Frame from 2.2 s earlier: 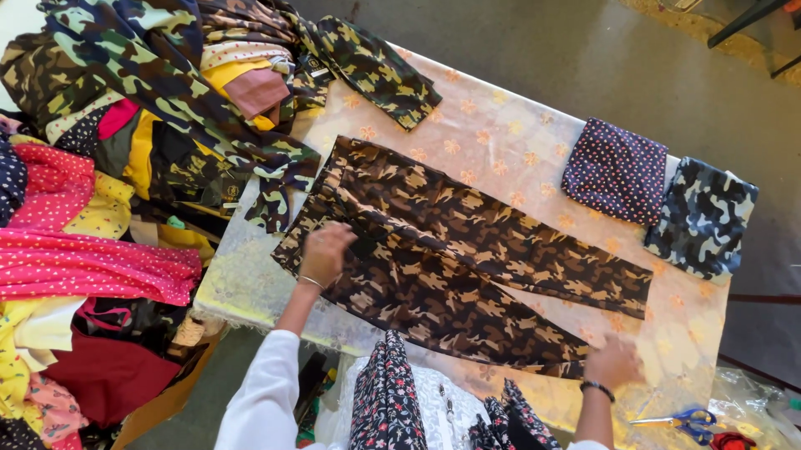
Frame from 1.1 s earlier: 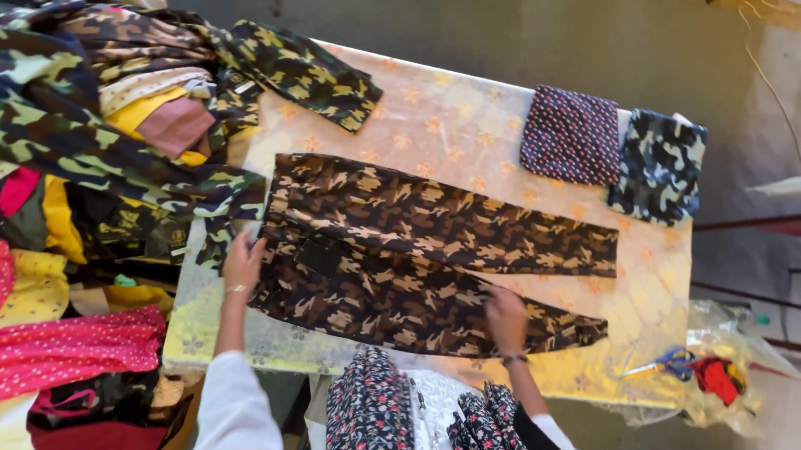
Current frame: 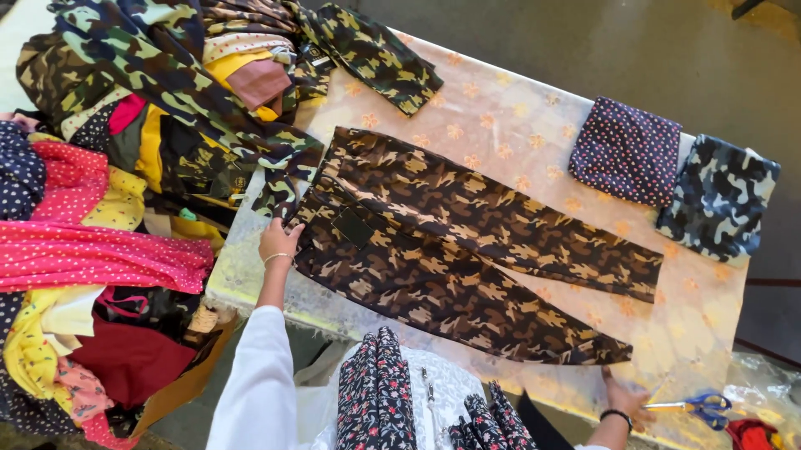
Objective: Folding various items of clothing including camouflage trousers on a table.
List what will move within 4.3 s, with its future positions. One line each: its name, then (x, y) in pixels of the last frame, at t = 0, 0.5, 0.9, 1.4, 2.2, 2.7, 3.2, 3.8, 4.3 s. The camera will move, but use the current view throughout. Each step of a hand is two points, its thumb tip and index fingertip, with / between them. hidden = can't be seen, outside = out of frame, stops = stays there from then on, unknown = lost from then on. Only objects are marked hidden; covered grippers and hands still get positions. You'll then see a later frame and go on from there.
brown camouflage trousers: (463, 250) (463, 254) (432, 252) (439, 248) (480, 231) (493, 225) (513, 185) (461, 213) (469, 217)
left hand: (302, 224)/(281, 222) (301, 244)/(286, 247) (284, 252)/(276, 261) (264, 231)/(267, 219) (331, 138)/(317, 140) (348, 135)/(356, 128) (324, 139)/(326, 123) (320, 183)/(320, 190) (324, 192)/(302, 196)
right hand: (604, 367)/(648, 390) (619, 345)/(630, 363) (631, 382)/(651, 394) (636, 363)/(644, 355) (654, 267)/(660, 274) (654, 269)/(662, 249) (729, 264)/(730, 261) (646, 297)/(649, 306) (644, 297)/(649, 301)

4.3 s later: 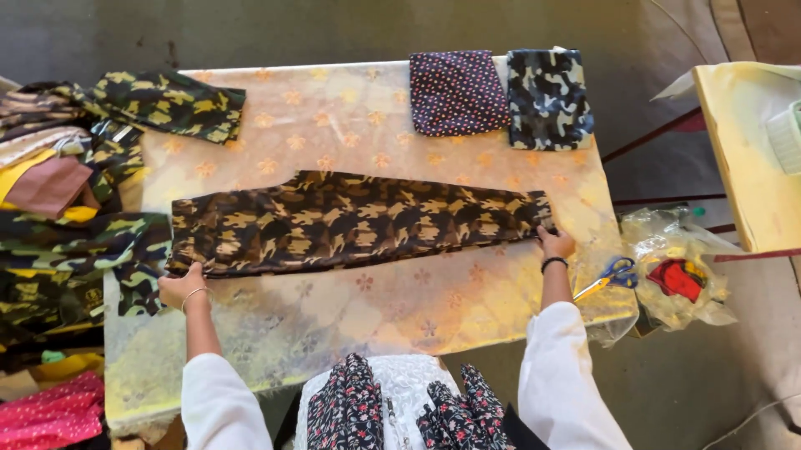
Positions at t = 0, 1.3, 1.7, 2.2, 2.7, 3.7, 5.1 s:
left hand: (199, 264)/(176, 279) (193, 257)/(186, 264) (289, 235)/(280, 216) (333, 227)/(325, 200) (338, 228)/(330, 203) (218, 247)/(195, 251) (209, 282)/(186, 284)
right hand: (538, 224)/(544, 226) (483, 241)/(483, 239) (482, 240)/(481, 237) (403, 215)/(409, 189) (408, 215)/(417, 189) (546, 219)/(551, 225) (401, 268)/(404, 264)

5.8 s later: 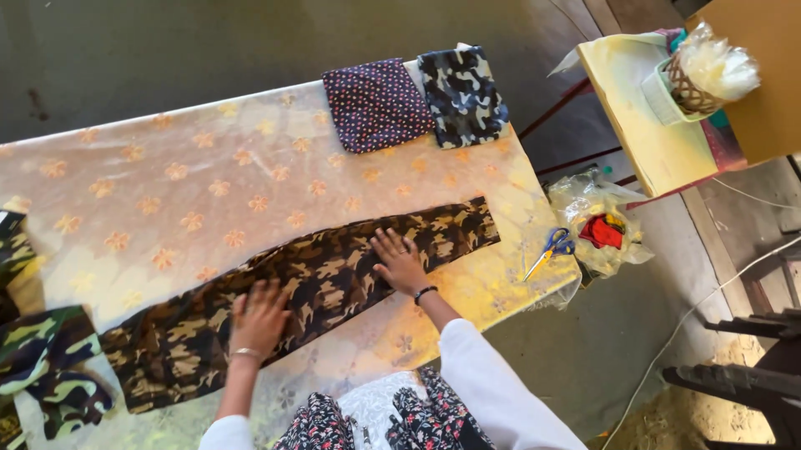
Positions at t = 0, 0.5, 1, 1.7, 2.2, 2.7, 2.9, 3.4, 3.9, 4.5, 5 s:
brown camouflage trousers: (315, 284) (315, 271) (316, 270) (299, 267) (337, 278) (341, 292) (344, 281) (347, 280) (339, 286) (321, 290) (307, 298)
left hand: (283, 311)/(275, 286) (288, 284)/(282, 258) (168, 365)/(151, 384) (79, 360)/(80, 350) (187, 368)/(169, 376) (229, 343)/(215, 336) (312, 262)/(299, 242) (326, 239)/(315, 231) (212, 341)/(183, 328) (297, 321)/(291, 309) (413, 259)/(397, 247)
right hand: (376, 262)/(375, 235) (471, 230)/(491, 216) (476, 218)/(485, 223) (499, 185)/(498, 180) (503, 238)/(500, 240) (497, 236)/(514, 227) (447, 224)/(450, 210) (436, 221)/(441, 215) (479, 239)/(493, 220) (483, 235)/(492, 231) (424, 289)/(426, 278)

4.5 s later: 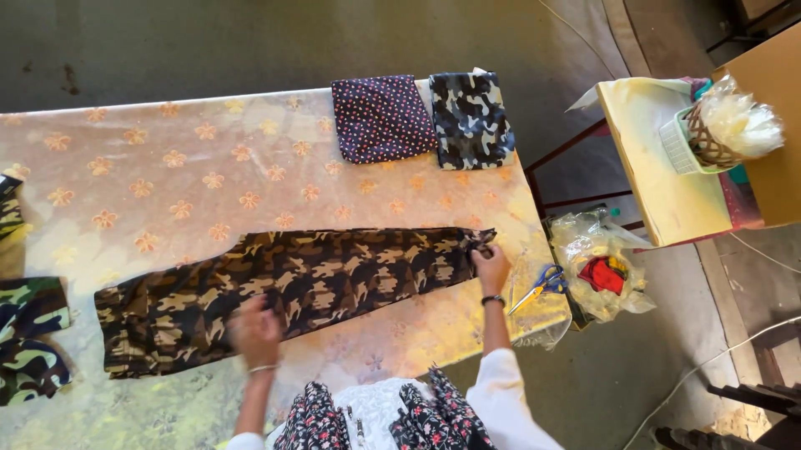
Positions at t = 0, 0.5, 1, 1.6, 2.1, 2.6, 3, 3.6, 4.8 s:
brown camouflage trousers: (300, 283) (283, 287) (272, 299) (283, 297) (284, 296) (285, 295) (287, 295) (277, 293) (245, 303)
left hand: (267, 309)/(262, 296) (398, 264)/(384, 251) (380, 283)/(370, 261) (385, 290)/(378, 265) (266, 306)/(256, 280) (142, 314)/(100, 310) (143, 296)/(137, 310) (191, 298)/(180, 291) (302, 297)/(291, 271)
right hand: (473, 250)/(483, 247) (400, 295)/(404, 284) (391, 271)/(392, 249) (384, 276)/(389, 249) (381, 279)/(386, 251) (397, 269)/(403, 245) (418, 244)/(429, 245) (407, 264)/(416, 247) (316, 302)/(325, 269)

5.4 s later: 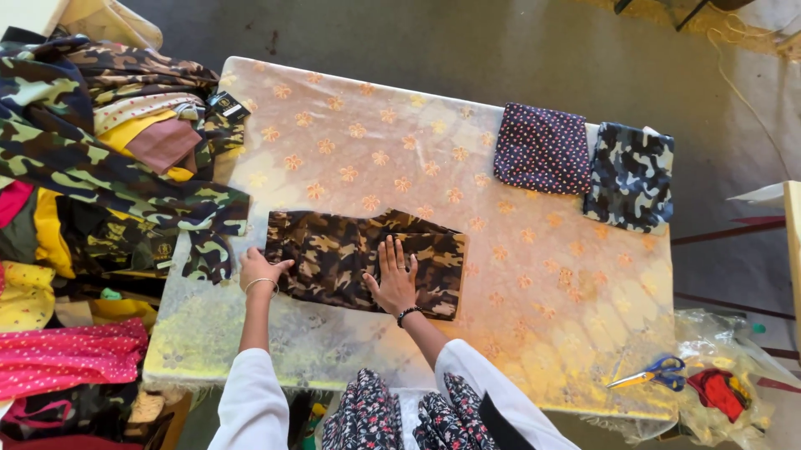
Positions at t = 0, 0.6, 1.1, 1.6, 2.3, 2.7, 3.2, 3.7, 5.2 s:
brown camouflage trousers: (365, 262) (409, 258) (413, 267) (451, 282) (452, 299) (415, 264) (416, 256) (458, 263) (476, 269)
left hand: (290, 261)/(254, 251) (456, 296)/(435, 261) (431, 315)/(437, 287) (455, 296)/(458, 286) (424, 296)/(420, 286) (406, 302)/(394, 290) (351, 277)/(368, 272) (383, 253)/(368, 244) (391, 259)/(363, 245)
right hand: (364, 274)/(382, 242) (436, 255)/(432, 255) (446, 266)/(443, 266) (479, 307)/(496, 276) (477, 293)/(478, 283) (425, 229)/(430, 209) (433, 250)/(433, 235) (547, 283)/(550, 274) (538, 278)/(551, 267)

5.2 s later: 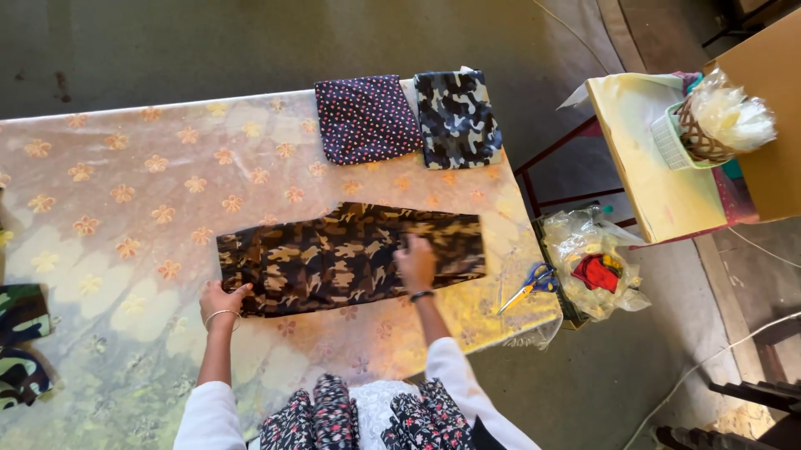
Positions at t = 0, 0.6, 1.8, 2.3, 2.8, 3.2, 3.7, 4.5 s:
brown camouflage trousers: (350, 257) (400, 254) (392, 246) (324, 285) (324, 276) (326, 279) (451, 179) (432, 136)
left hand: (253, 283)/(219, 279) (408, 284)/(393, 242) (365, 267)/(365, 246) (284, 285)/(285, 281) (309, 326)/(308, 321) (300, 296)/(291, 287) (421, 193)/(413, 171) (407, 189)/(389, 174)
right hand: (402, 247)/(411, 232) (413, 242)/(392, 241) (430, 268)/(428, 263) (376, 291)/(387, 276) (342, 210)/(343, 200) (343, 267)/(352, 256) (478, 165)/(469, 155) (458, 149)/(471, 127)

